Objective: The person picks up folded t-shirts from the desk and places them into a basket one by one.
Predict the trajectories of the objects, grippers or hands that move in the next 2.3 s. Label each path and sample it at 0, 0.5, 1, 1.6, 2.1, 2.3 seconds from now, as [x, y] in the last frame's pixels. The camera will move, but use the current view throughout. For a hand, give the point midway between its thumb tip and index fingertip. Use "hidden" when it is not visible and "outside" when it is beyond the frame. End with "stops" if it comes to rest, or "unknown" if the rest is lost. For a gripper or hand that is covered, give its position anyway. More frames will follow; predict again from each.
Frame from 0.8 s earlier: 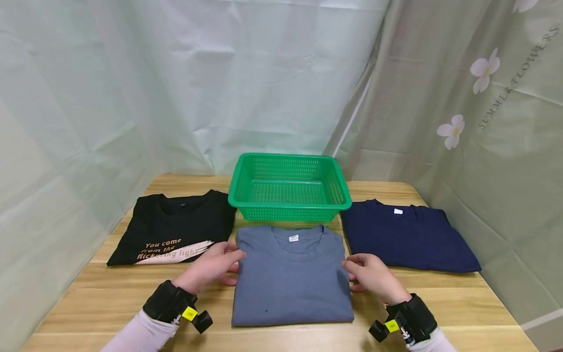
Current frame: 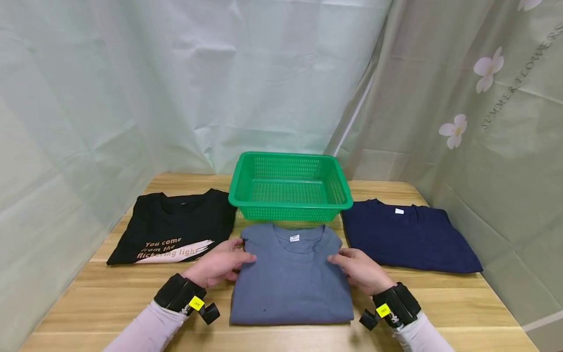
folded gray-blue t-shirt: [292, 274] [292, 277] [294, 275] [296, 257] [294, 229] [293, 218]
left hand: [243, 251] [242, 253] [240, 247] [234, 231] [235, 207] [237, 196]
right hand: [320, 261] [324, 257] [330, 255] [333, 239] [329, 212] [327, 200]

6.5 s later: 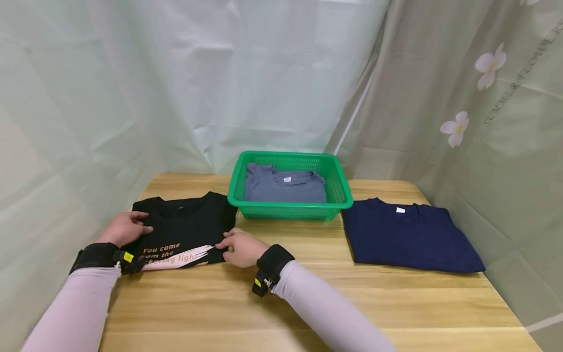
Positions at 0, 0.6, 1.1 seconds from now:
folded black printed t-shirt: [179, 232] [178, 248] [181, 262]
left hand: [135, 222] [134, 235] [134, 245]
right hand: [210, 252] [209, 277] [209, 297]

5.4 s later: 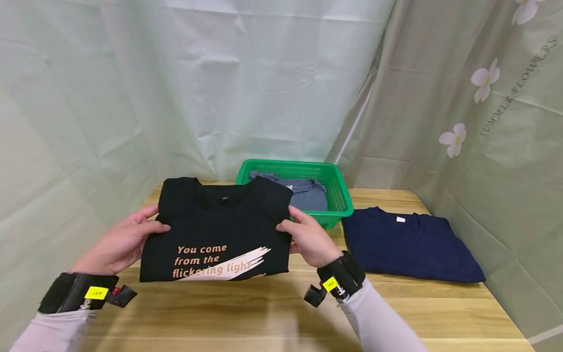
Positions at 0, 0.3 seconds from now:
folded black printed t-shirt: [220, 231] [239, 230]
right hand: [268, 214] [284, 214]

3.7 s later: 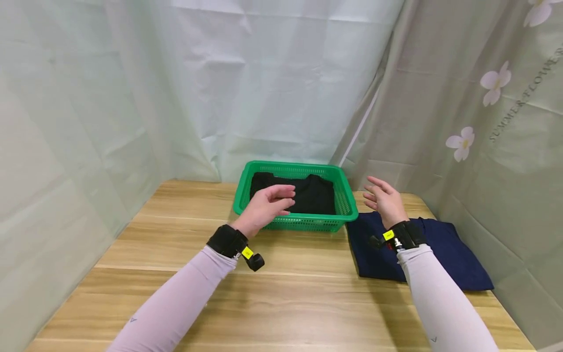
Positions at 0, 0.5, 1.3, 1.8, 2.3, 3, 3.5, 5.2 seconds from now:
folded navy t-shirt: [428, 246] [428, 246] [412, 251] [413, 250] [414, 255] [413, 271] [413, 282] [415, 296]
left hand: [285, 196] [331, 236] [358, 263] [358, 270] [353, 275] [346, 289] [342, 301] [350, 272]
right hand: [361, 182] [395, 201] [430, 237] [426, 242] [427, 246] [427, 259] [426, 268] [453, 277]

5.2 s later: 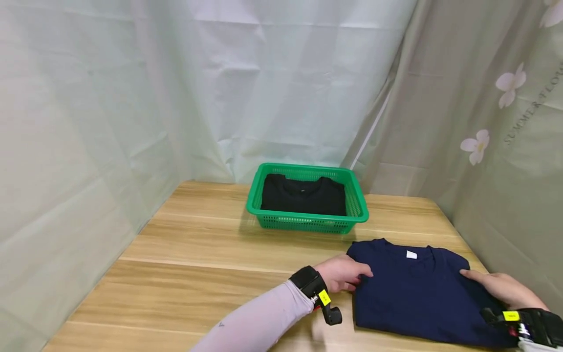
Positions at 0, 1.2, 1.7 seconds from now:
folded navy t-shirt: [422, 293] [435, 291] hidden

